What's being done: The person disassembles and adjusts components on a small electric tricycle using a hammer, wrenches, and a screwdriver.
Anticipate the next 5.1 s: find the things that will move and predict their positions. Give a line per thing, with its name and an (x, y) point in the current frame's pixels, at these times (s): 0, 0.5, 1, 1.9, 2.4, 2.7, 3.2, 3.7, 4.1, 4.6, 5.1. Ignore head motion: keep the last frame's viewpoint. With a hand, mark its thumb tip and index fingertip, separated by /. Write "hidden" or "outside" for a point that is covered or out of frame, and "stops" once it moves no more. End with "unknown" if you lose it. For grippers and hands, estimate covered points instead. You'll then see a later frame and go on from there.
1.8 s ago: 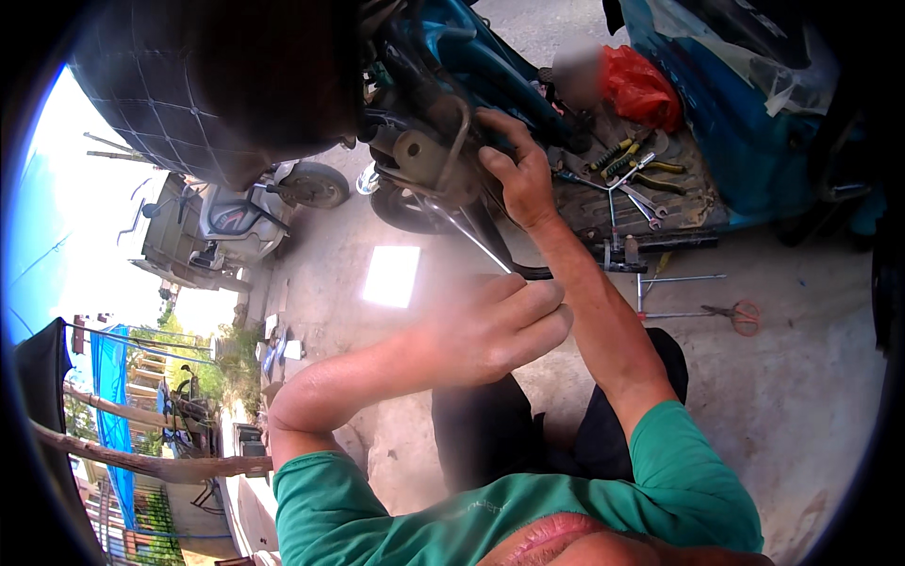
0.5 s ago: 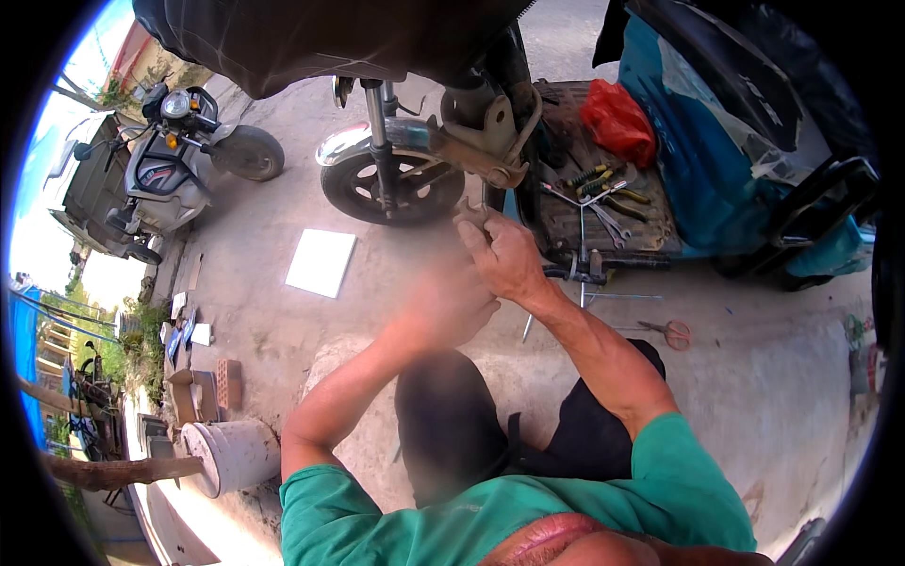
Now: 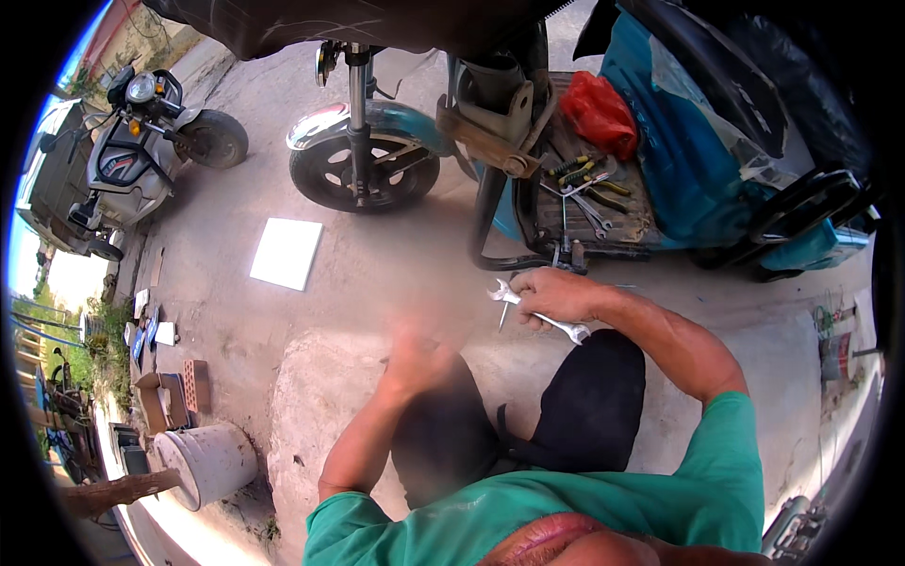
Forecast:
large silver open-end wrench: (539, 311) (587, 179) (559, 154) (558, 217) (460, 145) (500, 170) (565, 216) (544, 235) (485, 216) (434, 136) (537, 203)
left hand: (462, 327)/(465, 319) (523, 354)/(521, 340) (521, 354)/(521, 339) (484, 371)/(487, 354) (490, 347)/(492, 337) (476, 344)/(481, 333) (488, 347)/(488, 336) (500, 348)/(498, 334) (502, 352)/(499, 338) (487, 348)/(491, 330) (480, 367)/(481, 348)
right hand: (523, 306)/(516, 309) (609, 177)/(605, 168) (612, 138)/(606, 139) (525, 227)/(531, 243) (393, 69)/(366, 81) (618, 123)/(647, 161) (656, 291)/(661, 313) (574, 298)/(539, 281) (474, 245)/(462, 227) (377, 92)/(337, 100) (632, 215)/(662, 228)

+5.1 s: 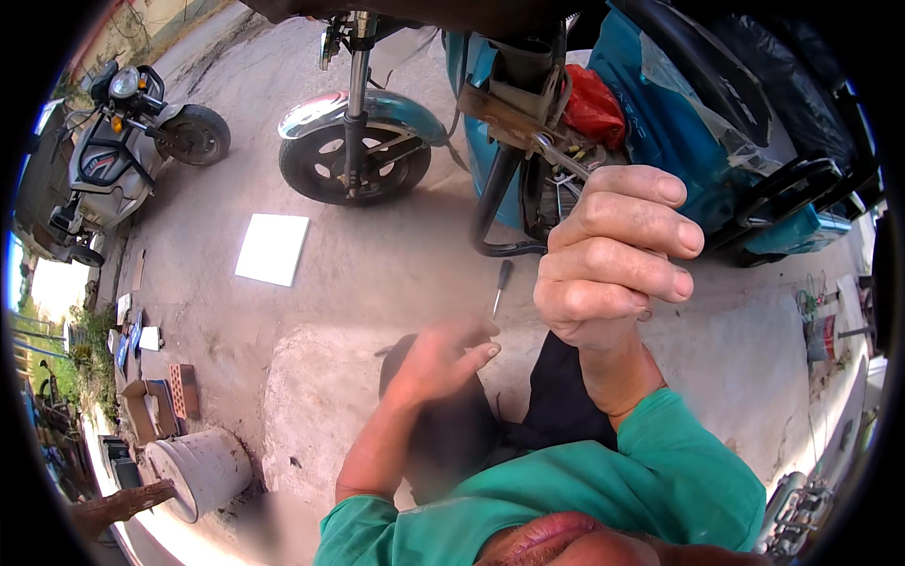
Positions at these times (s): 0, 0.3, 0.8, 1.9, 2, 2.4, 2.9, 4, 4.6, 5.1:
large silver open-end wrench: (577, 170) (576, 197) (561, 210) (446, 115) (446, 115) (484, 150) (499, 211) (621, 77) (551, 55) (547, 58)
claw hammer: hidden hidden hidden hidden hidden hidden hidden (362, 372) (362, 300) (316, 182)
left hand: (491, 348)/(489, 330) (497, 343)/(495, 326) (511, 335)/(506, 321) (477, 334)/(475, 316) (463, 334)/(462, 317) (445, 328)/(448, 317) (396, 298)/(401, 290) (369, 372)/(359, 372) (397, 320)/(358, 280) (377, 183)/(349, 126)
right hand: (657, 183)/(690, 189) (652, 274)/(661, 288) (612, 276)/(578, 289) (371, 77)/(340, 86) (400, 68)/(352, 81) (456, 125)/(400, 153) (439, 256)/(404, 290) (590, 50)/(561, 44) (527, 8)/outside (527, 15)/outside

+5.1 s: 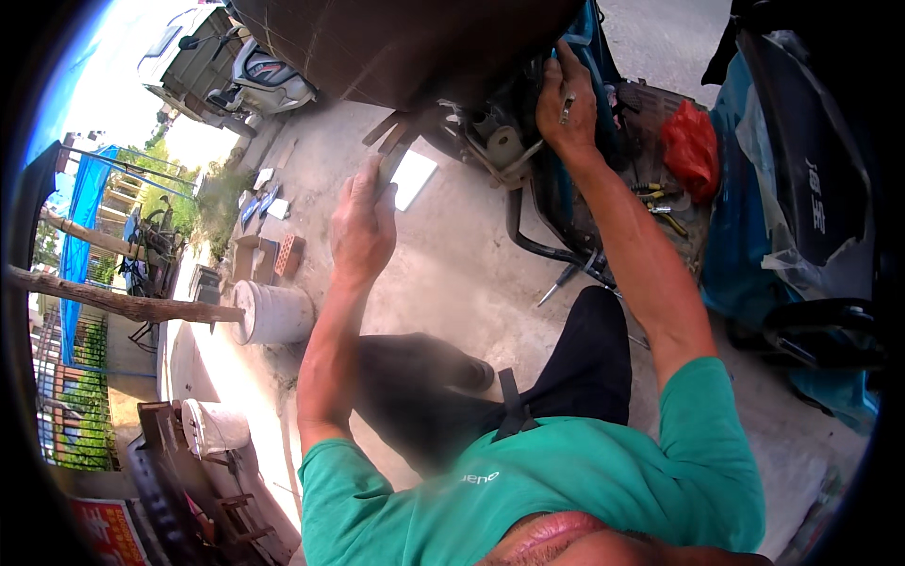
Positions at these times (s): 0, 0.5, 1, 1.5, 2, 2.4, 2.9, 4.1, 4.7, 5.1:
large silver open-end wrench: (567, 105) (578, 96) (585, 96) (580, 94) (583, 91) (581, 89) (585, 92) (582, 83) (583, 83) (590, 85)
claw hammer: (383, 167) (364, 167) (365, 168) (371, 176) (388, 173) (383, 182) (401, 179) (506, 312) (412, 266) (379, 205)
left hand: (387, 187)/(375, 156) (380, 184)/(360, 157) (391, 185)/(373, 157) (401, 184)/(382, 157) (405, 186)/(391, 156) (394, 188)/(371, 163) (415, 183)/(398, 155) (506, 258)/(524, 271) (438, 231)/(438, 238) (419, 182)/(402, 187)

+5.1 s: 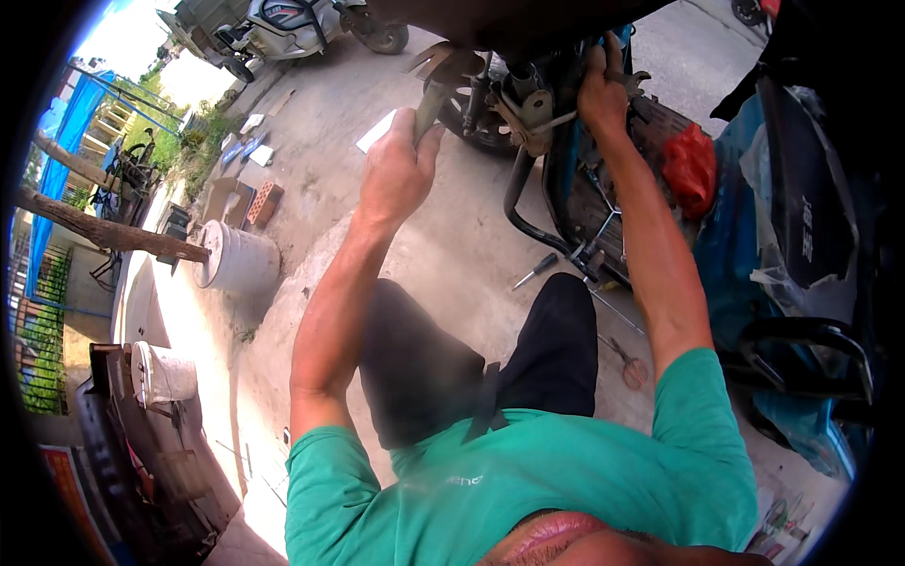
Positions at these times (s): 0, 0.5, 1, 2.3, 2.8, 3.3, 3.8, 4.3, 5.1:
large silver open-end wrench: (619, 79) (621, 80) (621, 79) hidden hidden (621, 218) (565, 180) (552, 143) (537, 188)
claw hammer: (427, 113) (417, 95) (387, 175) (404, 337) (399, 314) stops
left hand: (439, 127)/(418, 130) (440, 119)/(422, 119) (415, 183)/(411, 189) (424, 359)/(419, 363) (420, 293)/(420, 300) (458, 245)/(459, 251) (513, 297)/(510, 298) (511, 303)/(509, 300) (519, 195)/(552, 208)
right hand: (597, 46)/(605, 30) (596, 49)/(606, 28) (601, 53)/(611, 34) (650, 84)/(658, 86) (619, 99)/(630, 84) (606, 233)/(608, 253) (575, 199)/(584, 205) (567, 151)/(591, 160) (529, 175)/(542, 180)

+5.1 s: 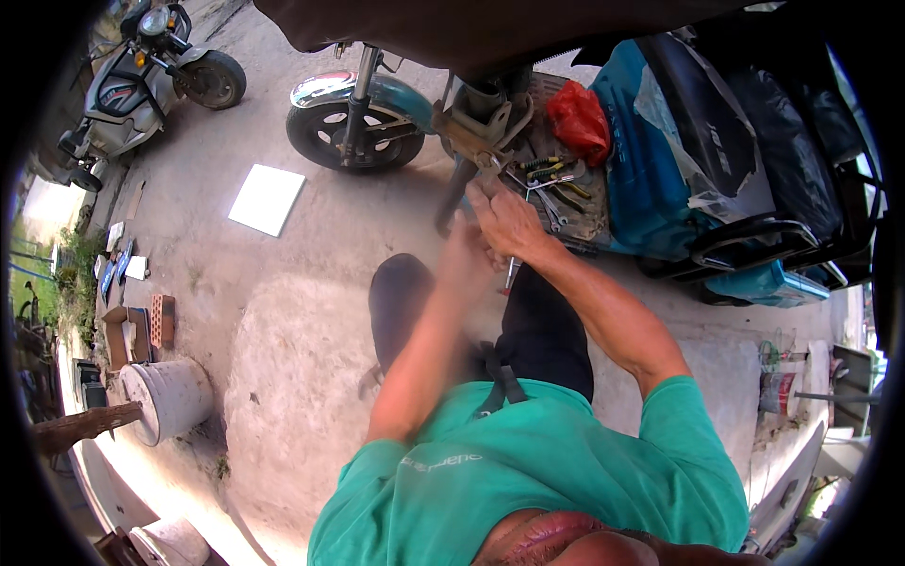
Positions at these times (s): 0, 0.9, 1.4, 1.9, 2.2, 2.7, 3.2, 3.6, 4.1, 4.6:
large silver open-end wrench: (478, 198) (533, 177) (460, 201) (426, 195) (434, 198) (439, 121) (505, 199) (485, 203) (348, 126) (377, 106)
left hand: (459, 212)/(497, 213) (583, 208)/(561, 170) (469, 240)/(477, 231) (412, 232)/(401, 212) (421, 221)/(417, 223) (409, 92)/(397, 72) (519, 255)/(523, 245) (502, 235)/(502, 229) (294, 112)/(312, 113) (330, 79)/(341, 87)
right hand: (473, 190)/(478, 188) (577, 294)/(569, 296) (566, 187)/(555, 178) (541, 96)/(541, 85) (503, 23)/(520, 6) unknown

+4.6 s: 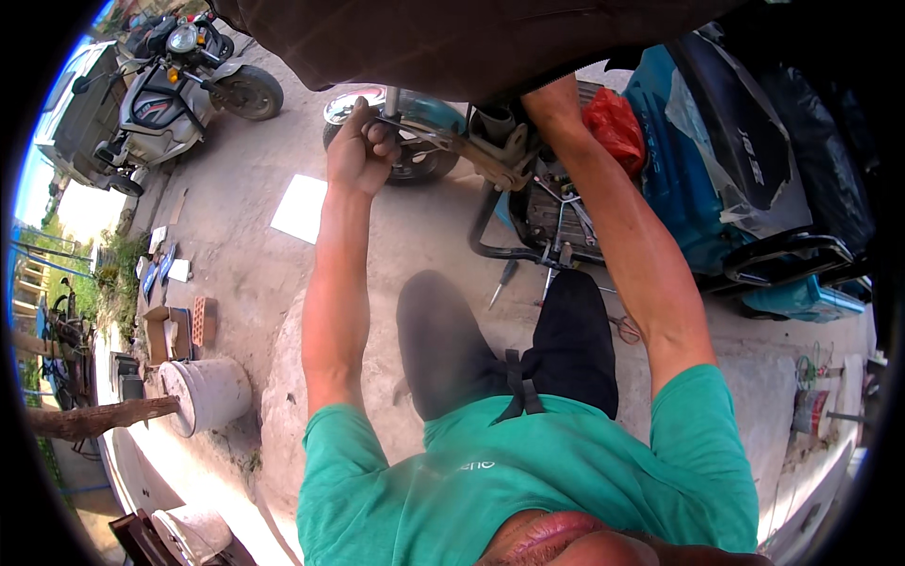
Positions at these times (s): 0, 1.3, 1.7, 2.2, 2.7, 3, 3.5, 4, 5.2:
large silver open-end wrench: (403, 127) (440, 181) (391, 129) (491, 169) (469, 198) (446, 181) (391, 138) (479, 132) (421, 151)
left hand: (355, 103)/(366, 110) (450, 205)/(442, 196) (350, 117)/(348, 105) (530, 218)/(530, 200) (480, 235)/(467, 208) (465, 213)/(459, 206) (353, 136)/(339, 118) (478, 164)/(471, 134) (416, 155)/(410, 142)
right hand: (503, 57)/(513, 39) (502, 57)/(512, 39) (503, 60)/(511, 42) (493, 55)/(525, 39) (501, 53)/(518, 37) (502, 56)/(514, 41) (494, 62)/(510, 39) (482, 53)/(528, 39) (502, 62)/(507, 49)

